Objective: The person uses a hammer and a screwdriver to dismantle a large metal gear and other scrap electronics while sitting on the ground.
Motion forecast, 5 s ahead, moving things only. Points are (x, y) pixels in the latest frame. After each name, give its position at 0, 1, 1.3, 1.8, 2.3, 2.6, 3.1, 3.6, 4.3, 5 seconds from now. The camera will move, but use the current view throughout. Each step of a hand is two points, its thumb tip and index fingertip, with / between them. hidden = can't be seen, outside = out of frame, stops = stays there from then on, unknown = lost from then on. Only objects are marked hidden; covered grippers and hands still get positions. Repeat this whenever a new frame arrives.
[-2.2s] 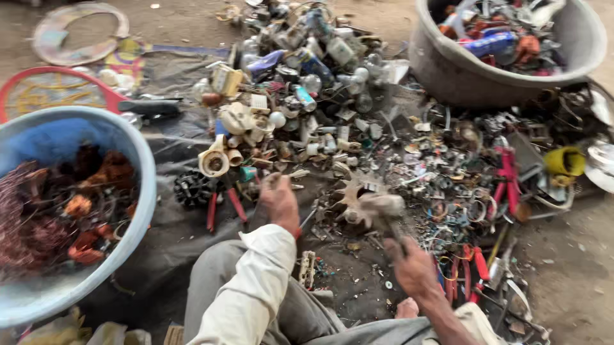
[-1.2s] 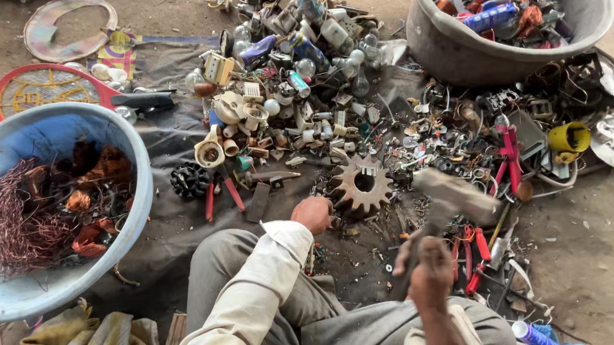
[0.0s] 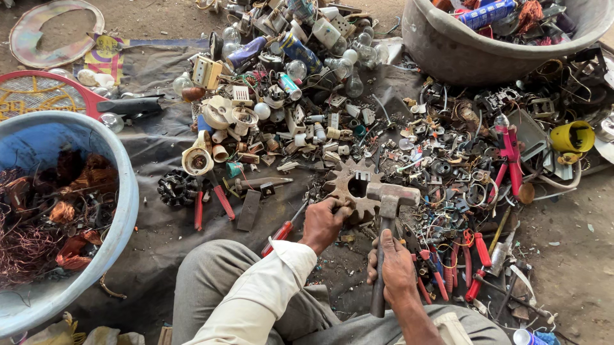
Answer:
steel-headed hammer: (388, 218) (364, 224) (368, 223) (374, 226) (379, 224) (469, 222) (413, 209) (403, 206) (501, 257) (412, 236)
right hand: (389, 231)/(375, 244) (363, 243)/(378, 252) (363, 241)/(376, 251) (379, 239)/(384, 234) (384, 239)/(391, 233) (433, 243)/(426, 246) (405, 237)/(399, 235) (401, 229)/(399, 238) (414, 255)/(414, 259) (378, 242)/(389, 239)

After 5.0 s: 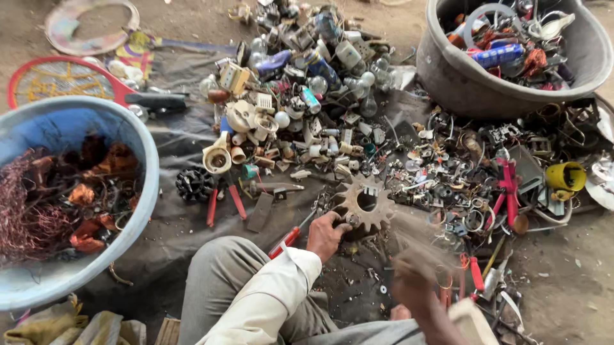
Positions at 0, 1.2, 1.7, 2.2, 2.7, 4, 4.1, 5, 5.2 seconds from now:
steel-headed hammer: (414, 247) (386, 228) (425, 227) (378, 227) (403, 224) (467, 229) (530, 295) (401, 242) (393, 244)
left hand: (349, 226)/(340, 220) (347, 225)/(340, 218) (341, 225)/(339, 216) (346, 230)/(341, 215) (347, 235)/(352, 203) (306, 193)/(297, 188) (304, 195)/(296, 189) (321, 241)/(328, 239) (340, 230)/(347, 224)
right hand: (382, 250)/(392, 249) (382, 247)/(396, 254) (406, 244)/(407, 253) (378, 249)/(387, 259) (398, 246)/(397, 260) (442, 265)/(433, 254) (430, 277)/(429, 261) (393, 256)/(390, 270) (384, 257)/(383, 269)

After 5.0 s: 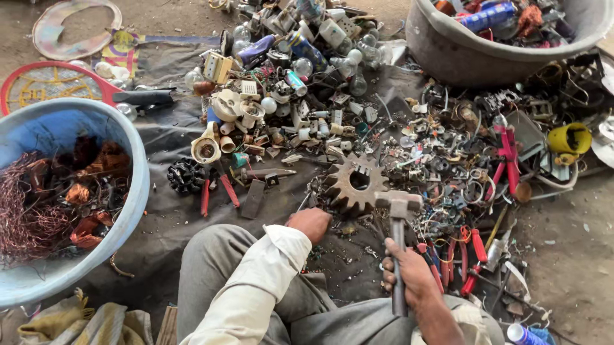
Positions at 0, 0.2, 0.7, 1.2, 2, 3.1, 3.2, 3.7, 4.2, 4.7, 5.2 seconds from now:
steel-headed hammer: (397, 224) (391, 227) (386, 226) (379, 218) (368, 202) (376, 208) (367, 205) (368, 205) (384, 207) (389, 215) (364, 205)
small round metal scrap part: (339, 206) (338, 205) (341, 199) (336, 189) (341, 188) (338, 195) stops
left hand: (318, 228)/(325, 226) (334, 216)/(340, 209) (342, 205)/(338, 201) (336, 190)/(336, 177) (343, 201)/(342, 180) (339, 201)/(339, 180) (340, 200)/(340, 181) stops
right hand: (389, 239)/(388, 253) (382, 240)/(382, 253) (376, 236)/(376, 249) (372, 239)/(373, 252) (367, 219)/(366, 231) (371, 226)/(375, 231) (367, 221)/(369, 230) (365, 222)/(369, 231) (376, 226)/(375, 229) (374, 228)/(378, 237) (363, 225)/(373, 230)

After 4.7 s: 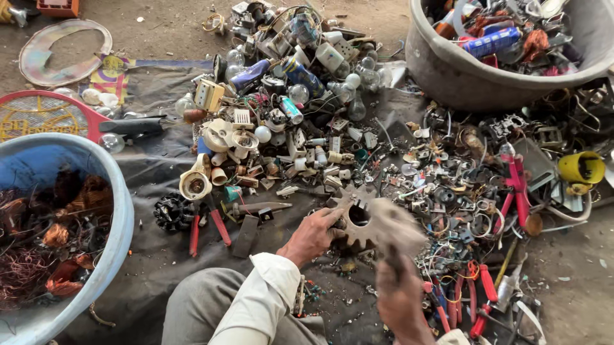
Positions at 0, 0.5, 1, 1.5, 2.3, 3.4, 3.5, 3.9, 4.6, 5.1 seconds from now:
steel-headed hammer: (393, 243) (367, 231) (367, 231) (395, 235) (383, 232) (383, 233) (380, 233) (369, 231) (373, 239) (363, 235)
right hand: (378, 259)/(382, 266) (366, 254)/(377, 257) (365, 249)/(374, 258) (387, 258)/(381, 262) (381, 254)/(382, 259) (383, 253)/(374, 263) (380, 254)/(371, 267) (367, 251)/(365, 260) (371, 258)/(376, 266) (367, 256)/(365, 266)

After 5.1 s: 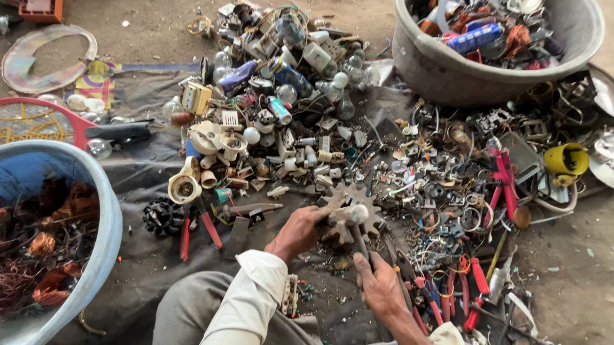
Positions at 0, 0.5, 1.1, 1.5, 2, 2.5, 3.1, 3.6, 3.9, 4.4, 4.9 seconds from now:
steel-headed hammer: (356, 234) (365, 234) (382, 229) (373, 252) (368, 250) (366, 250) (365, 250) (376, 244) (369, 247) (368, 247) (374, 252)
small round metal scrap part: (329, 219) (331, 218) (329, 217) (327, 217) (333, 219) (331, 219) (335, 232) (332, 233) (335, 236) stops
left hand: (330, 228)/(336, 211) (325, 227)/(336, 208) (332, 227)/(336, 207) (321, 207)/(332, 215) (323, 211)/(344, 223) (321, 216)/(332, 219) (331, 231)/(336, 223) (329, 232)/(332, 225) (335, 243)/(335, 227) stops
right hand: (360, 255)/(359, 265) (364, 258)/(369, 254) (381, 253)/(378, 259) (363, 260)/(367, 267) (353, 262)/(358, 264) (352, 259)/(357, 261) (353, 261)/(359, 262) (366, 259)/(368, 259) (363, 263)/(364, 262) (363, 267)/(377, 242) (367, 272)/(377, 248)

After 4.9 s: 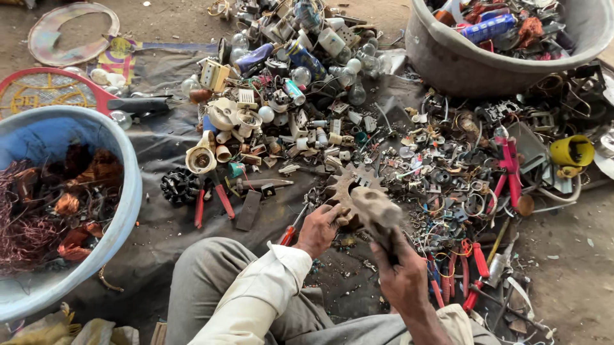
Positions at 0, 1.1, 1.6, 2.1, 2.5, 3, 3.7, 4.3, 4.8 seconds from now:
steel-headed hammer: (380, 226) (375, 221) (392, 236) (369, 233) (373, 232) (378, 227) (412, 228) (374, 222) (384, 223)
right hand: (373, 244)/(382, 223) (372, 244)/(384, 226) (380, 251)/(387, 230) (371, 247)/(379, 227) (372, 247)/(379, 229) (374, 242)/(383, 227) (395, 246)/(405, 227) (374, 241)/(383, 223) (381, 230)/(377, 232)

